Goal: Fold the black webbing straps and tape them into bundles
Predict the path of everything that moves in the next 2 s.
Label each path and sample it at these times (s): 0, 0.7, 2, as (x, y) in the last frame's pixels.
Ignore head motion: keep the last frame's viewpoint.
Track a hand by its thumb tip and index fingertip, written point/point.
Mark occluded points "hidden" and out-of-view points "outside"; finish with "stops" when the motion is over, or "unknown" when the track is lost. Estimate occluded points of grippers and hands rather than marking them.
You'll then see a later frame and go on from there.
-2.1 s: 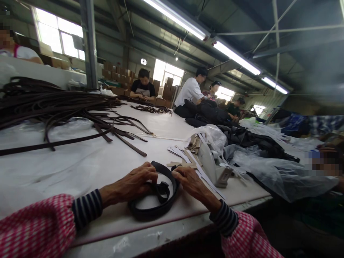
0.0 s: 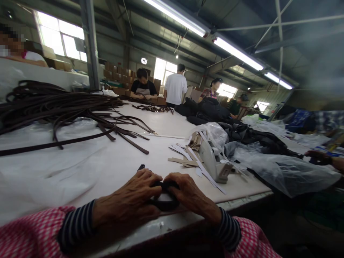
black webbing strap: (163, 195) (157, 188) (161, 166)
left hand: (158, 209)/(157, 198) (148, 188)/(151, 181) (164, 164)/(161, 171)
right hand: (172, 188)/(164, 186) (164, 193)/(165, 194) (216, 184)/(213, 186)

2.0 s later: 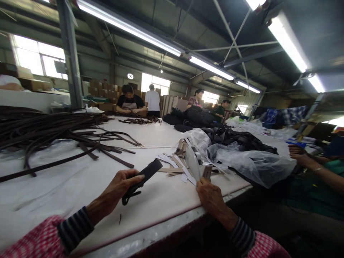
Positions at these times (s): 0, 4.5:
black webbing strap: (142, 178) (140, 190)
left hand: (145, 175)/(143, 182) (146, 186)/(143, 187)
right hand: (201, 187)/(198, 190) (144, 186)/(145, 185)

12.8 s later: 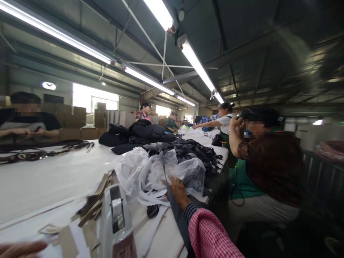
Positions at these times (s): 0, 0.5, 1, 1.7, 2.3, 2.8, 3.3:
bunch of black webbing straps: hidden hidden hidden (186, 146) (156, 125) (84, 148) (18, 224)
right hand: (168, 191)/(163, 182) (175, 198)/(167, 183) (179, 145)/(178, 149) (186, 145)/(186, 145) (155, 122)/(154, 123) (98, 149)/(93, 147) (65, 196)/(61, 194)

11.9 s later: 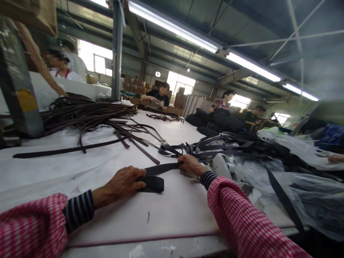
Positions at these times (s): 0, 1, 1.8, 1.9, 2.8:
black webbing strap with hooks: (153, 177) (161, 191) (154, 187) (156, 184) (175, 190)
left hand: (143, 182)/(141, 183) (155, 180)/(153, 183) (149, 192)/(155, 192) unknown
right hand: (180, 167)/(178, 166) (161, 204)/(161, 181) (170, 187)/(164, 175) (163, 194)/(160, 161) (173, 196)/(170, 196)

